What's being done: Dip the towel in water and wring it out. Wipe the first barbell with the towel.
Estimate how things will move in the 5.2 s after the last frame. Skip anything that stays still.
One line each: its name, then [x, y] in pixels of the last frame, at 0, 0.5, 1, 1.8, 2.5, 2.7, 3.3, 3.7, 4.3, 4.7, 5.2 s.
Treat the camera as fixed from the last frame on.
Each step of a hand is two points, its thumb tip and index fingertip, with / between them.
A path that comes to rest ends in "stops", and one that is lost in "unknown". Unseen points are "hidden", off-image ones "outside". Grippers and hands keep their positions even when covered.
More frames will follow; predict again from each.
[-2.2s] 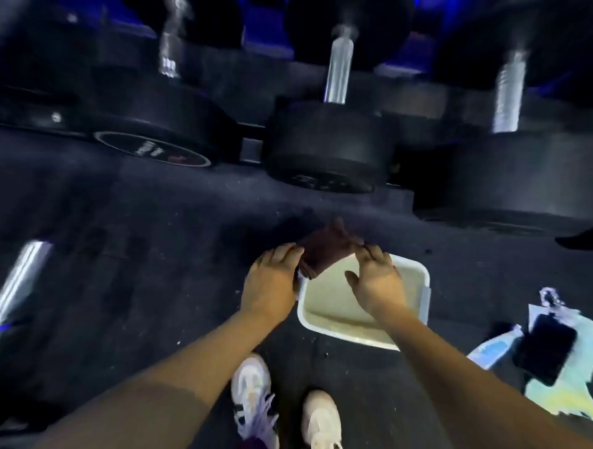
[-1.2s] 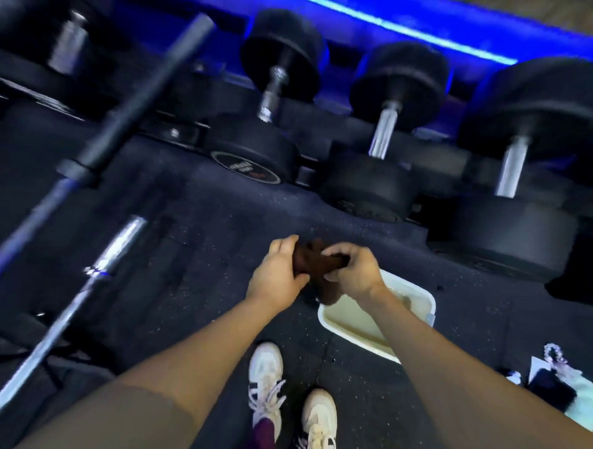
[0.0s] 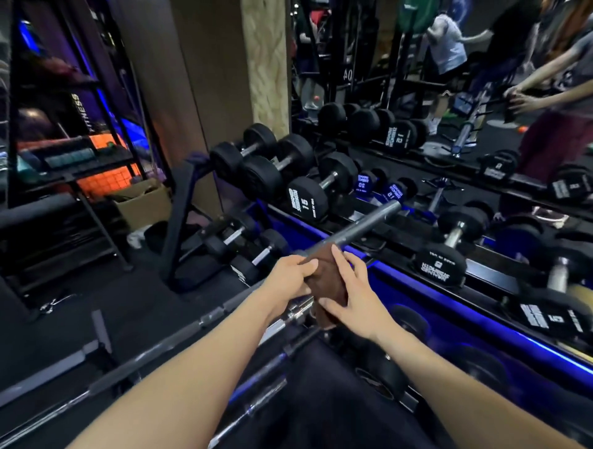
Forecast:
brown towel: [327, 282] [342, 235] [332, 236] [336, 229] [346, 222] [314, 236] [319, 236] [353, 218] [362, 214] [349, 220] [361, 217]
left hand: [316, 264]/[319, 268] [310, 231]/[311, 234] [313, 271]/[294, 247] [313, 270]/[295, 251] [312, 270]/[292, 252] [312, 269]/[301, 260] [313, 269]/[303, 258] [313, 269]/[299, 257] [313, 270]/[295, 254] [340, 239]/[329, 231] [353, 236]/[345, 227]
right hand: [320, 301]/[333, 247] [341, 237]/[336, 219] [332, 235]/[328, 220] [344, 241]/[327, 222] [356, 233]/[341, 215] [320, 243]/[305, 238] [321, 247]/[308, 234] [358, 229]/[345, 214] [365, 224]/[353, 210] [355, 233]/[342, 217] [365, 245]/[354, 226]

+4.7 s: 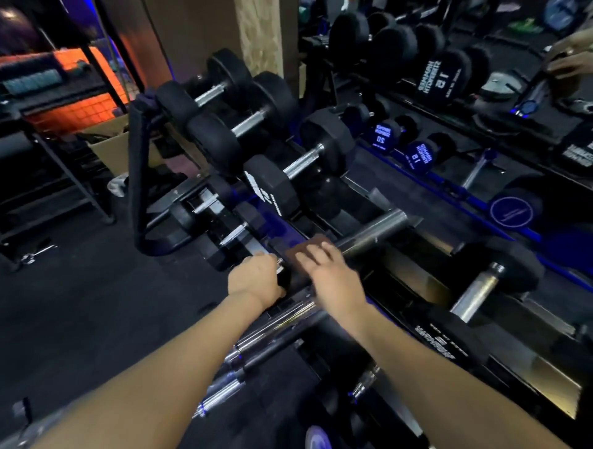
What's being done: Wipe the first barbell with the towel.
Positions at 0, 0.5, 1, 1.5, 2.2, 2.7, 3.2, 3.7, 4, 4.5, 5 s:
brown towel: [307, 254] [331, 243] [387, 221] [387, 231] [362, 228] [271, 280] [275, 270] [266, 281] [245, 292] [230, 300] [283, 272]
left hand: [285, 289]/[273, 268] [311, 278]/[304, 257] [307, 279]/[302, 261] [308, 279]/[303, 258] [307, 278]/[302, 257] [244, 308]/[240, 280] [227, 341]/[209, 295] [221, 334]/[208, 302] [224, 325]/[215, 312] [220, 347]/[208, 302] [226, 336]/[209, 297]
right hand: [314, 275]/[298, 245] [330, 290]/[320, 256] [376, 247]/[379, 208] [388, 240]/[389, 207] [360, 253]/[352, 221] [276, 307]/[260, 269] [280, 295]/[263, 263] [274, 311]/[257, 278] [246, 329]/[231, 292] [227, 338]/[217, 296] [281, 298]/[275, 267]

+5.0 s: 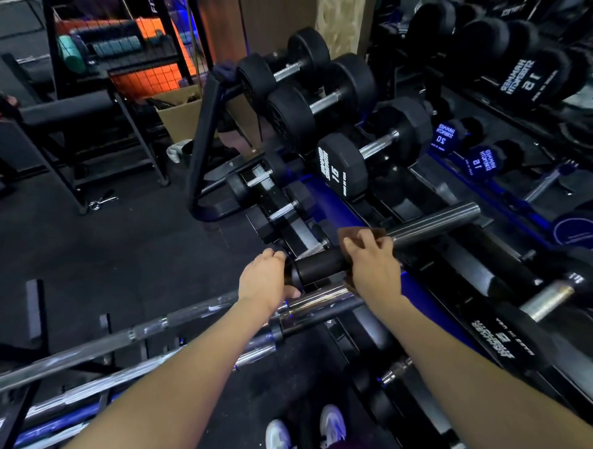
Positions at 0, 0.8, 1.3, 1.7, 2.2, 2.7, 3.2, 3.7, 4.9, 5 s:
brown towel: [357, 243] [307, 253] [312, 251] [385, 227] [406, 220] [471, 203] [463, 216] [449, 233] [389, 231] [379, 234]
left hand: [298, 290]/[285, 254] [298, 289]/[285, 264] [298, 289]/[284, 264] [298, 288]/[285, 258] [364, 261]/[356, 236] [371, 252]/[368, 228] [370, 251]/[367, 233] [365, 253]/[361, 232] [360, 248]/[358, 236] [349, 250]/[350, 237]
right hand: [352, 266]/[349, 237] [304, 277]/[297, 248] [308, 273]/[300, 249] [388, 245]/[375, 222] [405, 245]/[394, 214] [455, 228]/[464, 197] [464, 227]/[464, 198] [456, 237]/[457, 204] [392, 253]/[377, 224] [382, 258]/[366, 228]

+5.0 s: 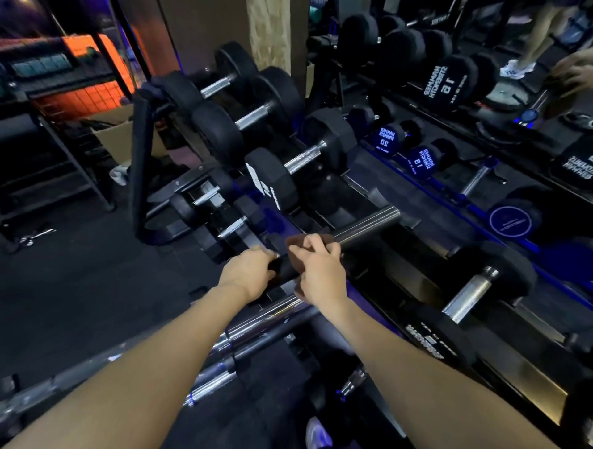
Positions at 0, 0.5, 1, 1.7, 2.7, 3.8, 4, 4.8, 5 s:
brown towel: [302, 250] [231, 285] [229, 288] [226, 289] [275, 262] [327, 242] [359, 225] [388, 230] [376, 237]
left hand: [272, 270]/[275, 256] [213, 334]/[204, 293] [216, 320]/[206, 282] [207, 319]/[202, 286] [218, 324]/[211, 289] [278, 285]/[272, 255] [275, 278]/[273, 253] [275, 276]/[278, 256] [271, 278]/[276, 256]
right hand: [307, 275]/[289, 245] [232, 314]/[214, 280] [234, 333]/[221, 297] [225, 315]/[209, 279] [261, 290]/[255, 264] [324, 264]/[316, 232] [352, 249]/[350, 219] [396, 229]/[390, 202] [381, 236]/[378, 210]

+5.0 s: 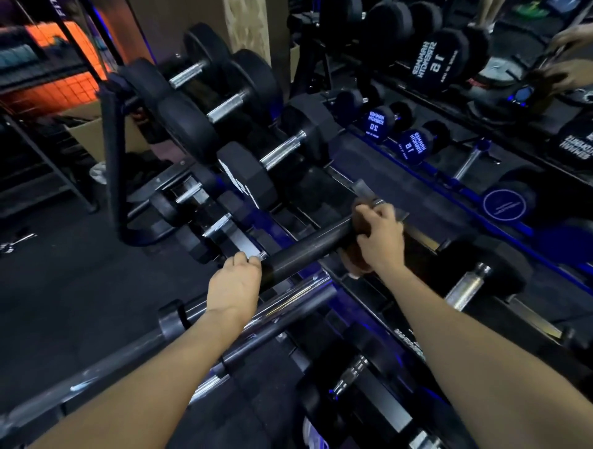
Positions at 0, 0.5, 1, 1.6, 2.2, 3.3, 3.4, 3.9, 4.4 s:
brown towel: [359, 236] [278, 284] [277, 322] [213, 314] [215, 295] [204, 295] [209, 291] [205, 293] [247, 275]
left hand: [245, 287]/[251, 263] [251, 293]/[248, 265] [264, 297]/[272, 285] [189, 283]/[167, 281] [185, 343]/[181, 300] [184, 335]/[181, 308] [181, 336]/[178, 302] [179, 335]/[176, 311] [222, 307]/[213, 277]
right hand: [364, 235]/[360, 206] [286, 284]/[270, 254] [286, 314]/[275, 267] [213, 310]/[230, 276] [198, 333]/[186, 308] [199, 340]/[176, 303] [227, 343]/[198, 309] [216, 331]/[187, 304] [251, 322]/[235, 299]

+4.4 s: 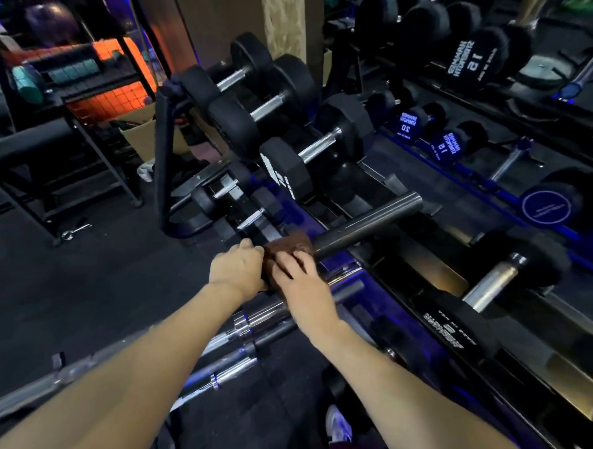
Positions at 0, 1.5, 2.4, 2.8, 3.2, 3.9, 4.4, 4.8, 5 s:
brown towel: [287, 253] [390, 223] [349, 238] [283, 266] [251, 280] [277, 270] [295, 261] [251, 320] [229, 305]
left hand: [265, 279]/[257, 254] [307, 266]/[303, 242] [306, 265]/[303, 245] [257, 284]/[254, 252] [229, 314]/[221, 272] [239, 313]/[223, 264] [236, 312]/[223, 263] [230, 322]/[217, 269] [219, 316]/[216, 272]
right hand: [290, 294]/[276, 274] [388, 224]/[389, 199] [348, 252]/[340, 218] [281, 287]/[269, 249] [256, 306]/[235, 265] [280, 296]/[265, 253] [290, 281]/[287, 242] [254, 318]/[242, 282] [226, 303]/[221, 264]

